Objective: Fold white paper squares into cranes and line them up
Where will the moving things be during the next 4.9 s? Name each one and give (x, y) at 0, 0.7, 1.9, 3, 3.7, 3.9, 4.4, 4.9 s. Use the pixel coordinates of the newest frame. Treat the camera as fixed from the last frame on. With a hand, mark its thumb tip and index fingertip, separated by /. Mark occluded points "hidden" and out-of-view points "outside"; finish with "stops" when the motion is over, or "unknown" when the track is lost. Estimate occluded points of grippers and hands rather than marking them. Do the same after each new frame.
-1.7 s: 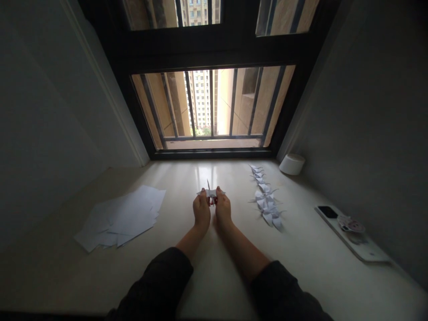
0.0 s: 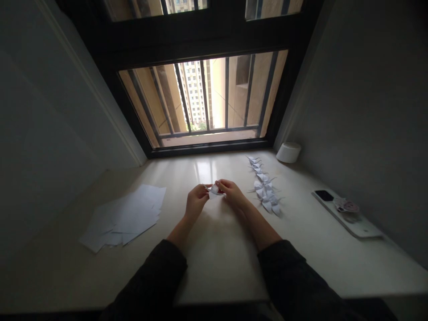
white paper crane: (215, 190) (215, 192) (216, 192) (207, 189) stops
right hand: (217, 182)/(215, 188) (217, 189)/(212, 184) (220, 188)/(218, 193) (208, 191)/(209, 196) (206, 197)/(208, 198) (206, 199)/(208, 198) (205, 201)/(209, 201) (209, 199)/(209, 198)

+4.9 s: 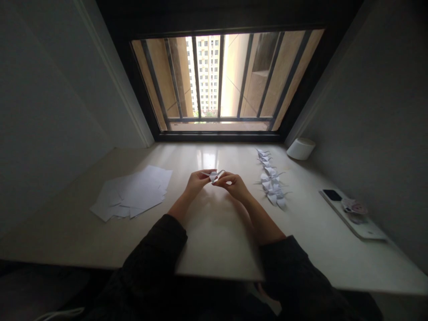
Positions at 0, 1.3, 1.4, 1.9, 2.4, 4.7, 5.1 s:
white paper crane: (214, 177) (227, 176) (241, 169) (268, 168) (270, 174) hidden hidden
left hand: (216, 177)/(216, 171) (221, 183)/(217, 165) (221, 183)/(219, 169) (221, 185)/(223, 179) (222, 185)/(223, 180) unknown
right hand: (215, 184)/(214, 184) (236, 173)/(237, 173) (250, 166)/(251, 165) (273, 165)/(275, 164) (270, 168)/(271, 168) (217, 194)/(218, 184) (223, 185)/(223, 183)

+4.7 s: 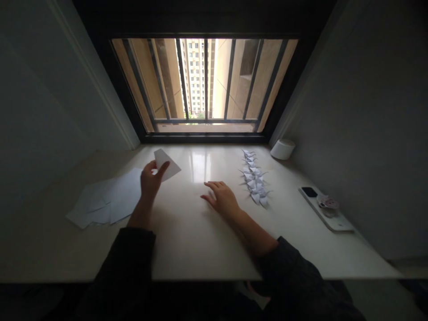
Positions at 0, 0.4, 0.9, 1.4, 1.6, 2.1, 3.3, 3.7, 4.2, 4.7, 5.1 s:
white paper square: hidden (196, 176) (205, 180) (205, 180) (206, 181) (207, 186) (207, 187) (208, 188) (210, 182) stops
right hand: (203, 197)/(204, 186) (207, 187)/(208, 185) (216, 180)/(214, 181) (215, 181)/(215, 177) (216, 181)/(215, 176) (215, 183)/(212, 179) (216, 184)/(210, 180) (216, 184)/(211, 181) (211, 183)/(212, 179) (210, 185)/(208, 185) (209, 185)/(208, 186)

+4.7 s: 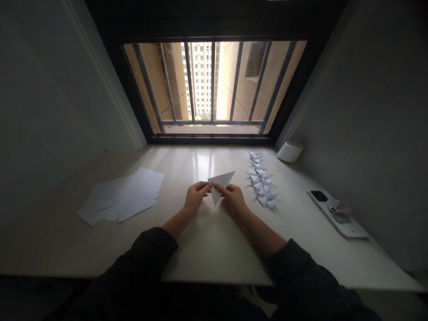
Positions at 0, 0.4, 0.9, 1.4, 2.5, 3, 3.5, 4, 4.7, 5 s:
white paper square: (219, 185) (218, 185) (215, 183) (216, 183) (217, 180) (218, 181) (218, 181) (212, 183) (214, 176) (214, 176)
right hand: (217, 185)/(214, 186) (215, 186)/(214, 187) (218, 184)/(215, 188) (218, 185)/(221, 193) (235, 173)/(232, 181) (237, 175)/(233, 182) (246, 172)/(239, 170) (218, 190)/(220, 187) (216, 187)/(215, 192) (214, 188)/(215, 193)

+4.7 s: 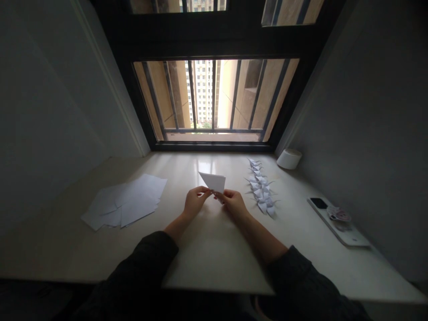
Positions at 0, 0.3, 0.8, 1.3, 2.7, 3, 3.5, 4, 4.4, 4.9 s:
white paper square: (215, 182) (215, 182) (210, 186) (217, 179) (213, 186) (213, 186) (208, 187) (206, 182) (215, 181) (215, 180)
left hand: (213, 191)/(212, 193) (212, 190)/(212, 191) (196, 177)/(196, 178) (202, 182)/(200, 186) (208, 187)/(208, 180) (210, 188)/(209, 184) (201, 181)/(202, 183) (194, 177)/(193, 177) (199, 179)/(199, 181) (200, 180)/(201, 183)
right hand: (216, 193)/(216, 198) (215, 194)/(215, 199) (213, 196)/(214, 202) (226, 185)/(226, 191) (220, 190)/(219, 193) (220, 190)/(219, 193) (214, 200)/(214, 192) (221, 189)/(221, 192) (232, 181)/(232, 185) (232, 181)/(232, 184)

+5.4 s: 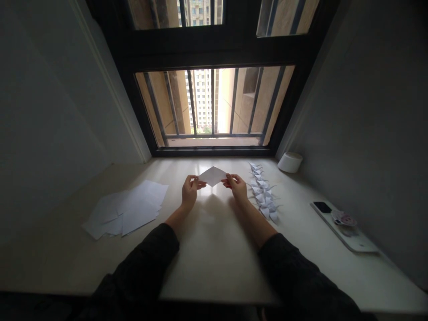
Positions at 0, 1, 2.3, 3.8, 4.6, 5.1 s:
white paper square: (213, 176) (210, 175) (212, 179) (209, 185) stops
left hand: (199, 177)/(198, 179) (195, 176)/(195, 179) (206, 181)/(205, 178) (208, 184)/(206, 178) (208, 182)/(207, 179) (206, 181)/(207, 184)
right hand: (228, 174)/(228, 178) (223, 178)/(225, 182) (219, 179)/(219, 175) (216, 183)/(216, 179) (211, 183)/(211, 185) (208, 185)/(208, 188)

